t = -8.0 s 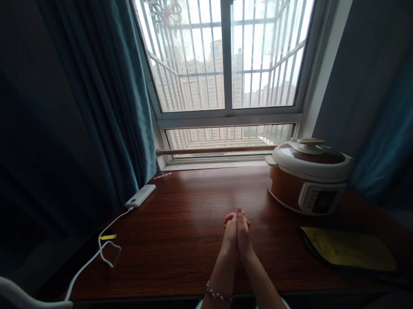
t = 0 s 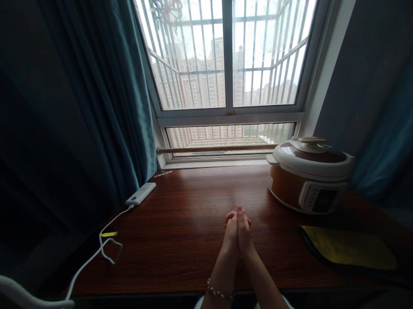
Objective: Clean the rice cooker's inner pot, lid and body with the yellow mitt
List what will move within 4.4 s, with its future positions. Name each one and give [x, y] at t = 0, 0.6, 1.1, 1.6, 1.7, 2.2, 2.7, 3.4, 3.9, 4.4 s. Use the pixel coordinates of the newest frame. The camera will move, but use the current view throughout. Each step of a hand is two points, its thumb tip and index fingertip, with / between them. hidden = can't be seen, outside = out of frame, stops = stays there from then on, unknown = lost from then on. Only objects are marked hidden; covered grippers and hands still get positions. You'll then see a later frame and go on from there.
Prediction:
right hand: [239, 207]/[226, 223] [240, 207]/[227, 223] [240, 206]/[228, 222] [240, 207]/[227, 222] [240, 207]/[227, 222] [241, 207]/[226, 222] [240, 207]/[226, 222] [240, 207]/[226, 222] [243, 207]/[229, 214] [330, 239]/[329, 240]

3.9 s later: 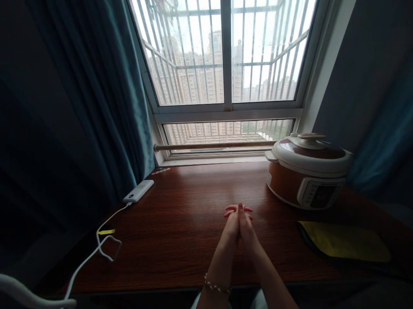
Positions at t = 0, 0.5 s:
left hand: [244, 205]/[250, 211] [219, 202]/[221, 200]
right hand: [243, 203]/[229, 210] [328, 233]/[327, 234]

